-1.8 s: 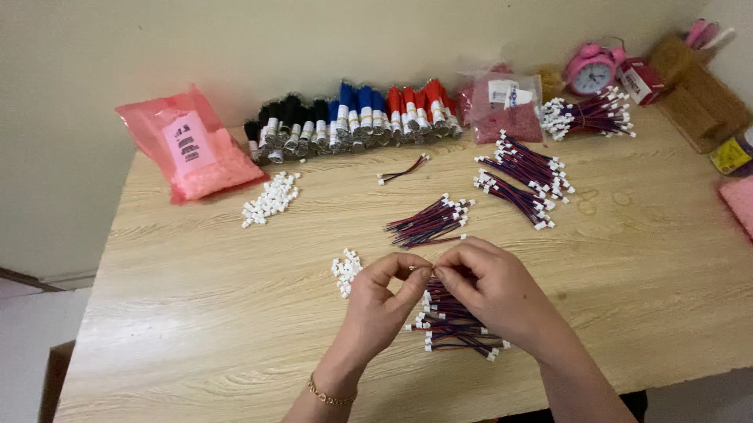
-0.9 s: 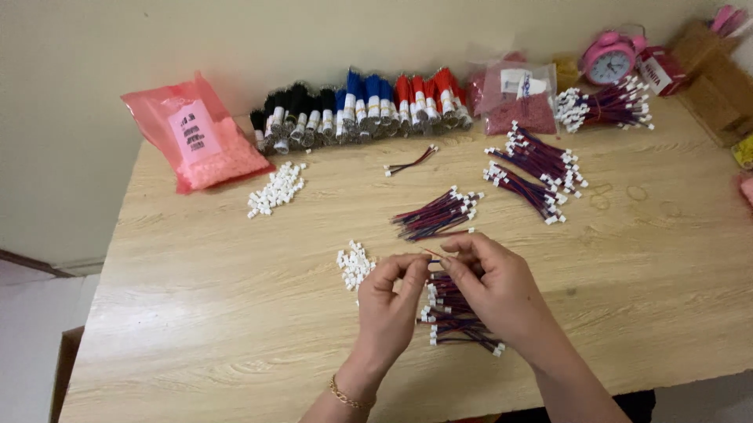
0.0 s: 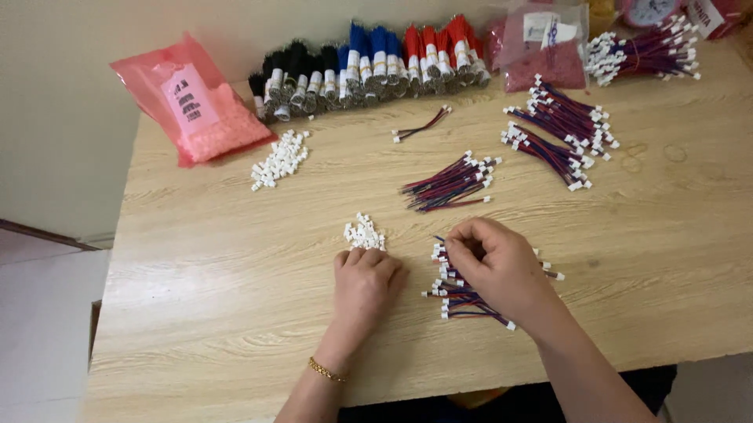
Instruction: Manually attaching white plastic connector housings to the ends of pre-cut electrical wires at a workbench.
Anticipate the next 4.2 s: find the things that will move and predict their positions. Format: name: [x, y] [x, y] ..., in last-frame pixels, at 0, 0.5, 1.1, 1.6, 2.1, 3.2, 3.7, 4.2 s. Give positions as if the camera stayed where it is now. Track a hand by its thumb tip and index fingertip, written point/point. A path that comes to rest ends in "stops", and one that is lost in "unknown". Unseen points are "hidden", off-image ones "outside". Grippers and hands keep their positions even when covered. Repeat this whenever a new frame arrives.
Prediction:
red, blue and black wire lead: [445, 241] [437, 247] [441, 247] [436, 244] [440, 245] [439, 245] [469, 244] hidden
left hand: [401, 268]/[398, 270] [412, 228]/[430, 235] [418, 233]/[436, 236] [416, 232]/[430, 238] [415, 231]/[429, 237] [420, 235]/[435, 239] [450, 219]/[449, 209] [455, 209]/[454, 206]
right hand: [449, 246]/[450, 249] [445, 255]/[446, 258] [454, 256]/[454, 261] [441, 250]/[436, 242] [445, 251]/[448, 253] [439, 244]/[446, 246] [470, 248]/[476, 245] [493, 209]/[498, 187]

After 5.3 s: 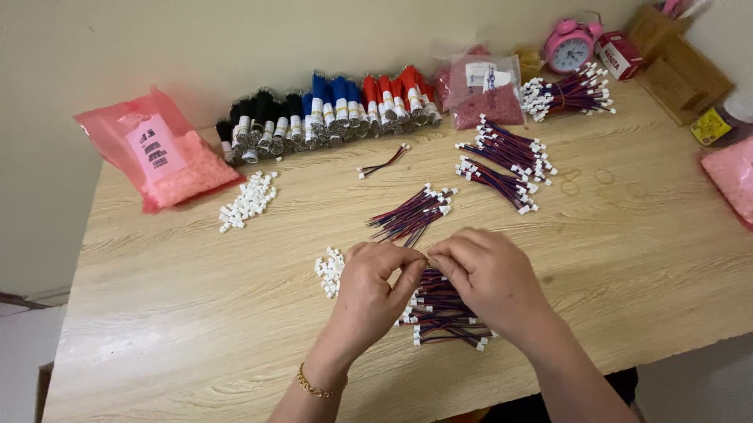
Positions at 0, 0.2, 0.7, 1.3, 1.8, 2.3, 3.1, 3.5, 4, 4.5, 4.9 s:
red, blue and black wire lead: [427, 257] [425, 262] [421, 264] [402, 270] [408, 275] [411, 273] [416, 268] [416, 263] [411, 259] [417, 259] [417, 262]
white plastic connector housing: hidden hidden hidden hidden hidden [394, 265] [409, 266] [409, 262] [403, 259] [405, 260] [406, 264]
left hand: [424, 264]/[429, 265] [420, 266]/[426, 263] [415, 266]/[414, 261] [388, 275]/[388, 265] [367, 311]/[363, 310] [397, 270]/[393, 257] [407, 270]/[408, 258] [406, 261]/[407, 250] [398, 260]/[402, 251] [402, 262]/[404, 252] [402, 267]/[405, 257]
right hand: [434, 255]/[431, 258] [433, 263]/[428, 264] [436, 266]/[431, 266] [414, 274]/[412, 271] [415, 281]/[415, 283] [416, 275]/[417, 280] [423, 267]/[426, 275] [423, 261]/[421, 265] [418, 263]/[417, 262] [426, 260]/[432, 264] [424, 262]/[433, 268]

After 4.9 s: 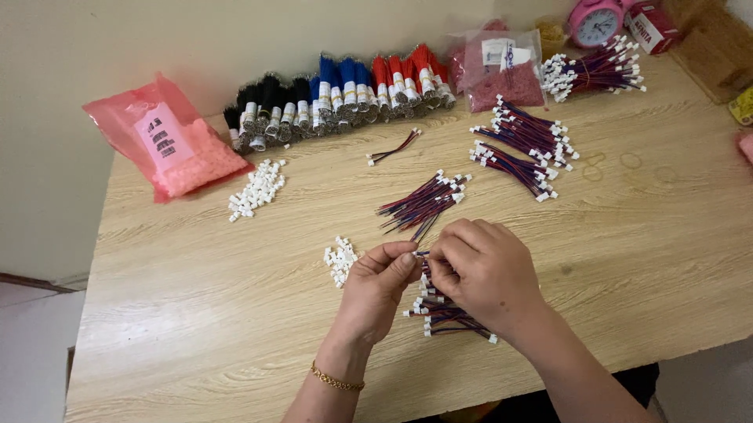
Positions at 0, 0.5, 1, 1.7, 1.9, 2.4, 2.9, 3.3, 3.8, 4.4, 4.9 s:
red, blue and black wire lead: hidden hidden [437, 210] [444, 197] [450, 204] [429, 240] [424, 248] [421, 246] [412, 346] [430, 284] [435, 238]
left hand: [411, 257]/[414, 246] [413, 242]/[410, 230] [425, 222]/[423, 215] [451, 215]/[445, 181] [446, 214]/[451, 207] [414, 243]/[417, 247] [411, 247]/[415, 248] [403, 246]/[414, 253] [395, 343]/[396, 348] [371, 260]/[357, 256] [372, 239]/[371, 233]
right hand: [434, 253]/[442, 259] [435, 251]/[439, 249] [463, 218]/[465, 203] [457, 199]/[454, 193] [466, 205]/[456, 201] [448, 233]/[447, 220] [439, 248]/[432, 253] [437, 244]/[431, 236] [429, 349]/[424, 342] [434, 289]/[433, 289] [440, 243]/[440, 248]

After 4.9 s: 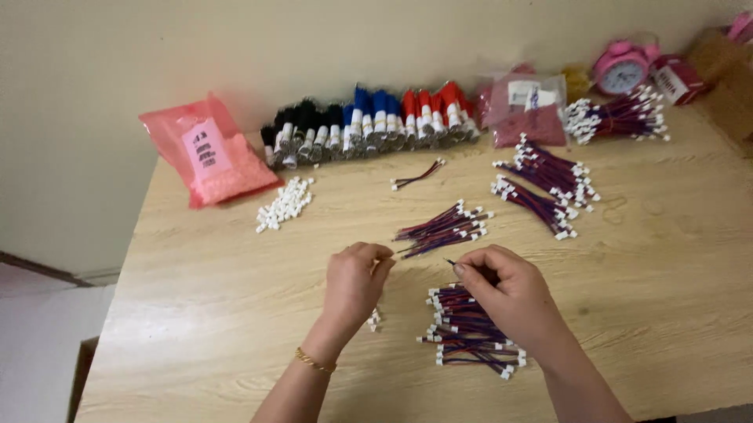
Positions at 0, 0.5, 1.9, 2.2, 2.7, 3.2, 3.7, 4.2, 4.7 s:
red, blue and black wire lead: [455, 264] [450, 260] [446, 266] [440, 258] [443, 262] [443, 264] [470, 283] hidden hidden
white plastic connector housing: [392, 257] [432, 253] [436, 264] [431, 259] [432, 260] [435, 264] [455, 279] hidden hidden
left hand: [392, 261]/[392, 254] [428, 258]/[432, 244] [434, 269]/[435, 259] [429, 264]/[430, 254] [428, 263]/[432, 253] [433, 266]/[434, 255] [436, 279]/[441, 269] [453, 239]/[450, 234] [466, 233]/[464, 209]
right hand: [460, 270]/[459, 275] [463, 266]/[461, 273] [453, 268]/[459, 276] [447, 262]/[443, 265] [446, 270]/[449, 276] [451, 268]/[453, 274] [468, 287]/[476, 286] [491, 267]/[484, 261] [483, 226]/[477, 222]

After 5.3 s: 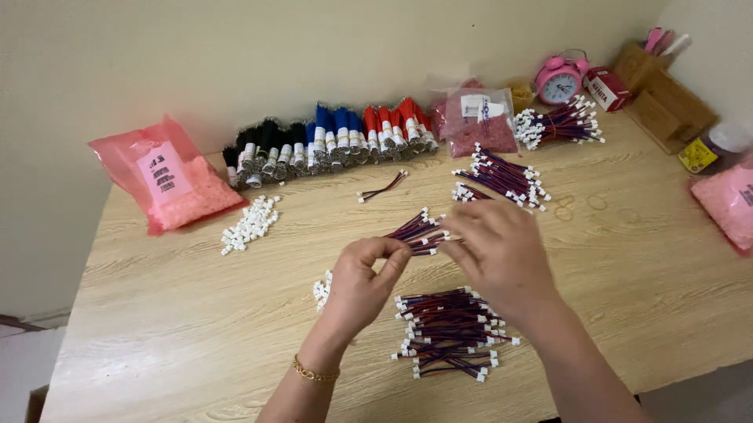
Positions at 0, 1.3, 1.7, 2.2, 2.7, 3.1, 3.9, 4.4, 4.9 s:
red, blue and black wire lead: [426, 246] [407, 272] [411, 265] [409, 270] [408, 273] [413, 273] [417, 277] stops
white plastic connector housing: hidden hidden hidden hidden [372, 268] [398, 270] [405, 277] stops
left hand: [408, 251]/[411, 252] [399, 274]/[399, 269] [341, 286]/[337, 274] [356, 306]/[353, 305] [372, 270]/[377, 262] [391, 271]/[399, 263] [396, 273]/[408, 271] stops
right hand: [443, 240]/[442, 225] [413, 271]/[416, 271] [422, 269]/[418, 275] [420, 272]/[416, 276] [417, 277]/[415, 283] [419, 276]/[421, 280] [426, 276]/[427, 279] stops

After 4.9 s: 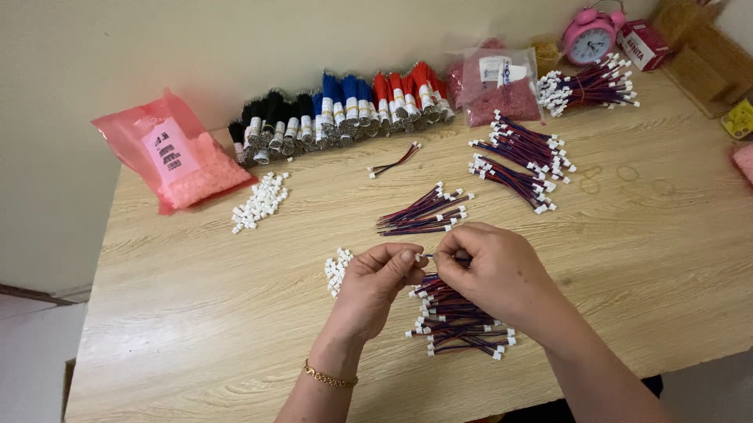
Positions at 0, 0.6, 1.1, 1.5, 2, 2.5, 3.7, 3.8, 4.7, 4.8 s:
red, blue and black wire lead: [429, 256] [429, 257] [430, 260] [430, 260] [431, 260] [431, 260] [456, 262] [457, 260] [447, 236] [448, 234]
white plastic connector housing: [418, 256] [417, 257] [418, 259] [418, 260] [418, 260] [418, 260] [444, 259] [445, 255] [440, 238] [442, 236]
left hand: [412, 252]/[421, 249] [408, 255]/[414, 247] [410, 254]/[418, 249] [409, 255]/[417, 249] [410, 256]/[417, 251] [409, 256]/[415, 250] [430, 255]/[438, 248] [432, 252]/[441, 245] [431, 236]/[438, 230] [432, 233]/[438, 227]
right hand: [441, 256]/[443, 261] [436, 261]/[439, 265] [441, 263]/[441, 269] [442, 262]/[442, 269] [442, 263]/[444, 266] [442, 263]/[445, 267] [462, 267]/[466, 272] [462, 263]/[468, 267] [449, 238]/[455, 243] [452, 232]/[455, 240]

